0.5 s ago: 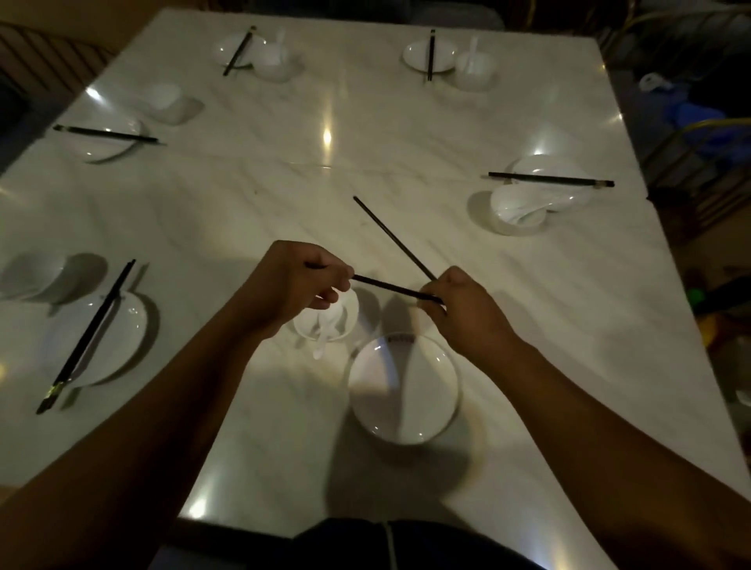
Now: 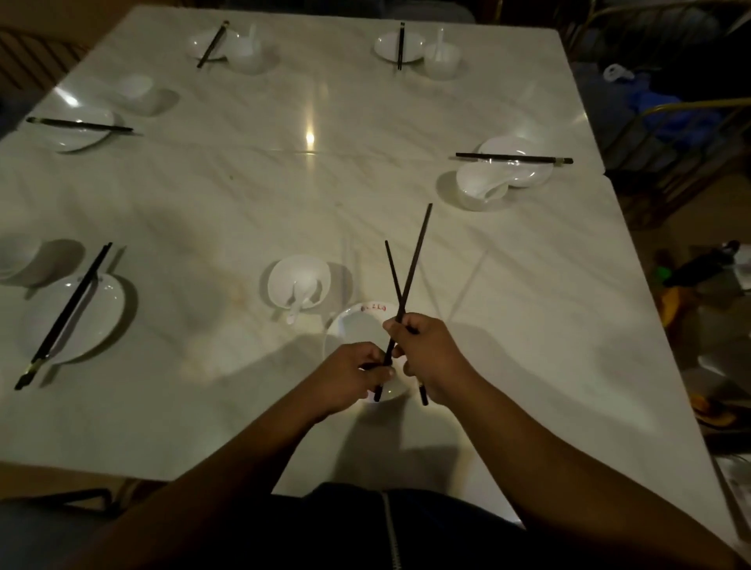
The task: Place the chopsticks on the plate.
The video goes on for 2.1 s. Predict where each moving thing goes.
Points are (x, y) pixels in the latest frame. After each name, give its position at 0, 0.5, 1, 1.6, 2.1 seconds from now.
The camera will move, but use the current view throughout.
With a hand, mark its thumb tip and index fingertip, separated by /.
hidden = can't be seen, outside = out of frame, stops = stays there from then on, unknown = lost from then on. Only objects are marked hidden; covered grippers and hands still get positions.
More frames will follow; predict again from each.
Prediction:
black chopstick with gold band: (405, 302) (361, 365) (357, 364) (371, 360) (373, 355)
black chopstick with gold band: (405, 323) (397, 357) (378, 358) stops
left hand: (391, 369)/(390, 372) (358, 409)/(355, 419) (358, 409)/(354, 411) (369, 399)/(359, 399) (369, 388)/(368, 386)
right hand: (388, 321)/(384, 333) (399, 369)/(400, 350) (380, 371)/(378, 367) stops

